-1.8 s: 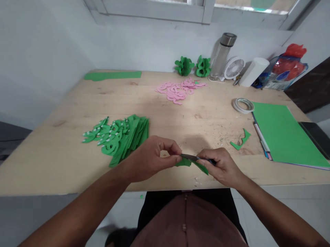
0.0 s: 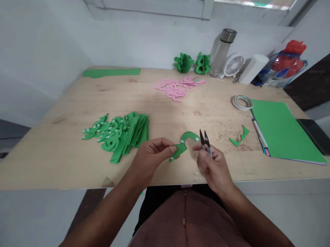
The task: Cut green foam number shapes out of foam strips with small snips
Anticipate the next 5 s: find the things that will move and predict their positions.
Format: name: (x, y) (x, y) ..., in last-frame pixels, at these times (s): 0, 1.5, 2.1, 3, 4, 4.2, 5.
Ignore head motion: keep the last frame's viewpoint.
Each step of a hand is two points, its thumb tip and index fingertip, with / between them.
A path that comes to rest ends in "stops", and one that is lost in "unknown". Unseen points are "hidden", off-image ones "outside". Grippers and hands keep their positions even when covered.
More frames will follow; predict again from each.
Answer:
small snips with blue handles: (206, 144) (204, 138) (203, 139) (202, 144) (194, 161) (196, 155) (198, 157)
curved green foam number piece with tape bits: (182, 145) (182, 157) (181, 158) (184, 162) (173, 152) (174, 152) (183, 155)
left hand: (179, 148)/(177, 153) (188, 155)/(185, 157) (186, 153)/(183, 157) (189, 156)/(184, 164) (176, 149)/(172, 154) (177, 149)/(174, 155) (187, 153)/(185, 158)
right hand: (198, 149)/(193, 151) (191, 143)/(193, 150) (191, 144)/(192, 150) (187, 150)/(187, 143) (197, 161)/(191, 173) (198, 157)/(192, 167) (186, 158)/(190, 166)

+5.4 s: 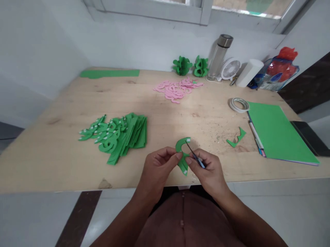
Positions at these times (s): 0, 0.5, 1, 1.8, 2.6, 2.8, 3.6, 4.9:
left hand: (185, 154)/(183, 159) (186, 154)/(183, 161) (181, 150)/(180, 158) (180, 150)/(179, 158) (182, 158)/(180, 164) (183, 158)/(181, 163) (181, 153)/(179, 159) (182, 155)/(181, 160)
right hand: (185, 158)/(189, 168) (185, 159)/(192, 170) (184, 161)/(189, 170) (183, 163)/(188, 171) (185, 159)/(190, 169) (184, 160)/(190, 170) (196, 161)/(194, 176) (195, 162)/(195, 177)

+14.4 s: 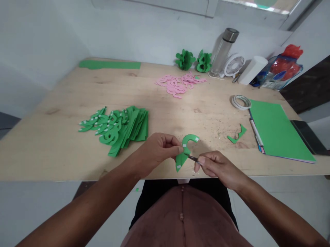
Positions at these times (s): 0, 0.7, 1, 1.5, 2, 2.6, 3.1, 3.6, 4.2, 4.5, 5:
small snips with blue handles: (195, 159) (195, 159) (194, 160) (194, 160) (196, 158) (190, 159) (187, 159) stops
curved green foam number piece with tape bits: (185, 150) (184, 151) (184, 152) (184, 152) (183, 149) (175, 139) stops
left hand: (185, 151)/(182, 155) (185, 151)/(181, 156) (185, 152)/(183, 156) (186, 152)/(182, 156) (183, 149)/(180, 154) (174, 141)/(173, 146) stops
right hand: (197, 158)/(197, 174) (195, 159)/(197, 174) (195, 159)/(196, 174) (194, 159)/(197, 174) (196, 157)/(195, 172) (191, 163)/(189, 175) (187, 161)/(186, 174) (187, 162)/(185, 172) (187, 160)/(186, 172) stops

